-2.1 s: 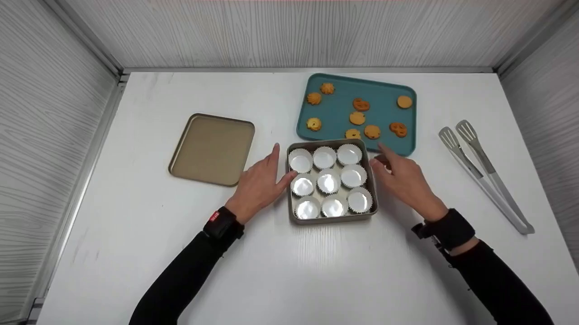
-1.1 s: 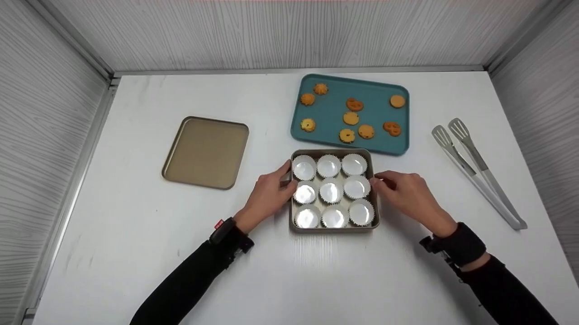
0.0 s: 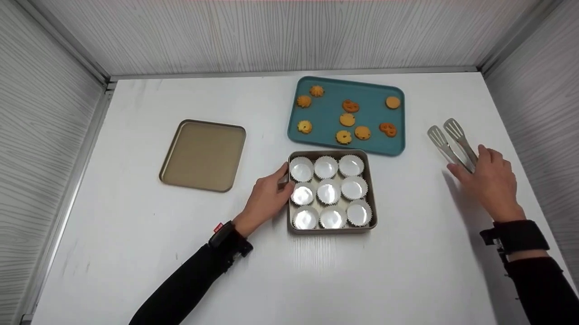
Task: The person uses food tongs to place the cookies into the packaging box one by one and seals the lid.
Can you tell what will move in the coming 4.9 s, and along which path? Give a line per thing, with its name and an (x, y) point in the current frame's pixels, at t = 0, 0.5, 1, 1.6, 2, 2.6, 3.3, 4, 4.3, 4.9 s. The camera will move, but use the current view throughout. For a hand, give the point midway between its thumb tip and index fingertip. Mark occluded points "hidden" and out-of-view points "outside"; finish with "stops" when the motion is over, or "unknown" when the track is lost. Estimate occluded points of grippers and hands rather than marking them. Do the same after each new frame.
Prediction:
metal food tongs: (474, 172) (473, 171) (475, 167) (430, 156) (409, 151) (396, 148) (396, 148) (398, 145) (388, 151) (363, 169)
yellow ring-shaped swirl cookie: (344, 137) (344, 137) (344, 137) (344, 137) (344, 137) (344, 137) (345, 134) (345, 125) (329, 133) (304, 163)
right hand: (461, 152) (461, 162) (463, 163) (420, 152) (398, 149) (385, 147) (383, 146) (386, 143) (374, 149) (350, 170)

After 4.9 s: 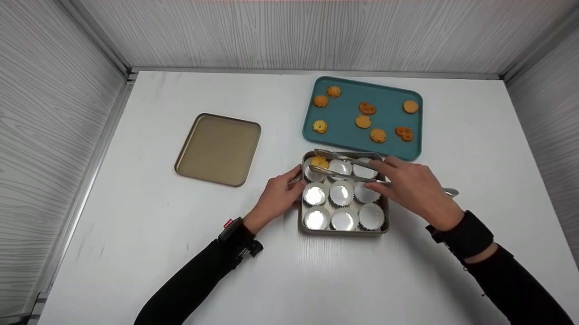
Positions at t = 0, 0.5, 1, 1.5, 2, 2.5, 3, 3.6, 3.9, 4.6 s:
metal food tongs: (380, 173) (375, 174) (379, 171) (426, 154) (433, 157) (431, 158) (430, 160) (432, 162) (435, 159) (419, 172)
round golden cookie with dark specks: (378, 135) (378, 135) (378, 135) (378, 135) (378, 135) (378, 135) (380, 135) (386, 132) (387, 130) (357, 144)
right hand: (364, 173) (358, 175) (366, 169) (412, 149) (419, 151) (417, 153) (416, 155) (417, 155) (422, 153) (404, 168)

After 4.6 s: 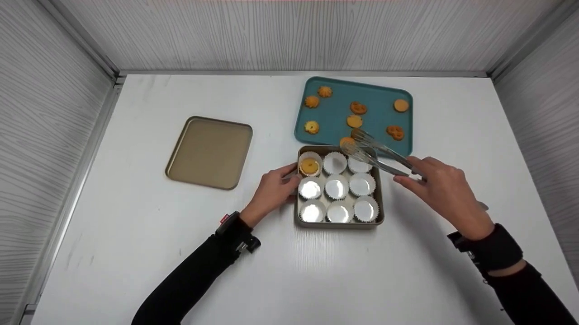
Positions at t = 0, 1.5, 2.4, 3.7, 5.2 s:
metal food tongs: (410, 171) (394, 179) (423, 155) (439, 164) (435, 162)
round golden cookie with dark specks: (348, 144) (332, 165) stops
right hand: (395, 167) (378, 176) (414, 150) (429, 156) (423, 157)

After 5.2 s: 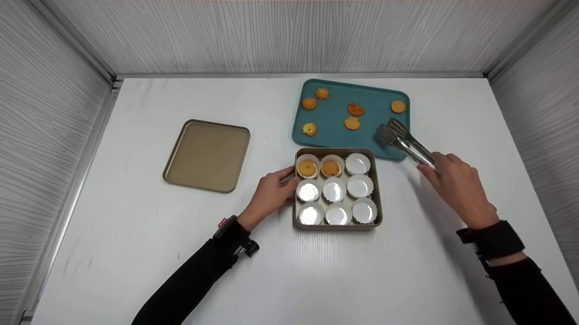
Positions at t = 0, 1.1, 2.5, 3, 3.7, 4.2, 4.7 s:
metal food tongs: (432, 163) (421, 180) (417, 185) (417, 183) (406, 149) (378, 138) (362, 133)
brown pretzel-shaped cookie: (392, 132) (366, 147) (359, 163) stops
right hand: (420, 159) (407, 176) (402, 176) (401, 175) (397, 145) (369, 140) (356, 138)

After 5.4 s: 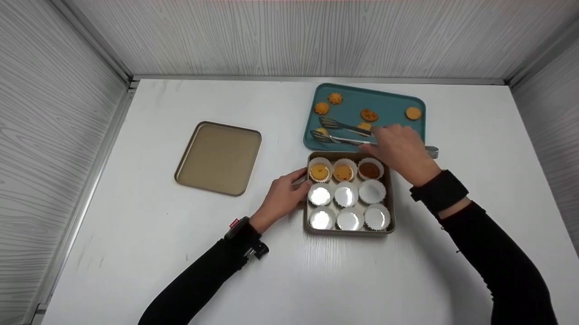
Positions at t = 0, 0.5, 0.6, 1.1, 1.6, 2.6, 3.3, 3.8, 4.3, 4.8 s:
metal food tongs: (374, 140) (378, 141) (379, 140) (388, 143) (395, 151) (394, 179) (392, 192) (390, 198) (387, 198) (391, 193)
yellow ring-shaped swirl cookie: (321, 133) (326, 131) (327, 130) (334, 128) (338, 131) (329, 161) (324, 182) (322, 192) stops
right hand: (366, 145) (370, 144) (372, 143) (372, 136) (381, 149) (385, 179) (382, 192) (380, 197) (377, 198) (381, 192)

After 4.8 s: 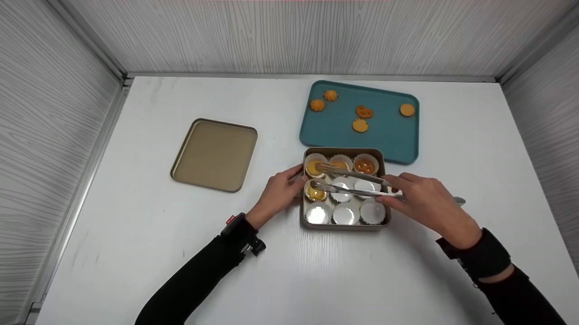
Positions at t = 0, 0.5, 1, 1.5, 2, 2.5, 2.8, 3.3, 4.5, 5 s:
metal food tongs: (386, 188) (400, 153) (383, 129) (366, 118) (365, 118) (362, 119) (362, 118) (369, 128) (410, 154) (412, 173)
golden flower-shaped cookie: (317, 105) (317, 105) (317, 105) (317, 105) (317, 105) (318, 104) (318, 102) (327, 108) (352, 125) (349, 146)
right hand: (377, 187) (396, 150) (377, 128) (361, 120) (359, 123) (357, 124) (357, 125) (365, 134) (401, 152) (405, 170)

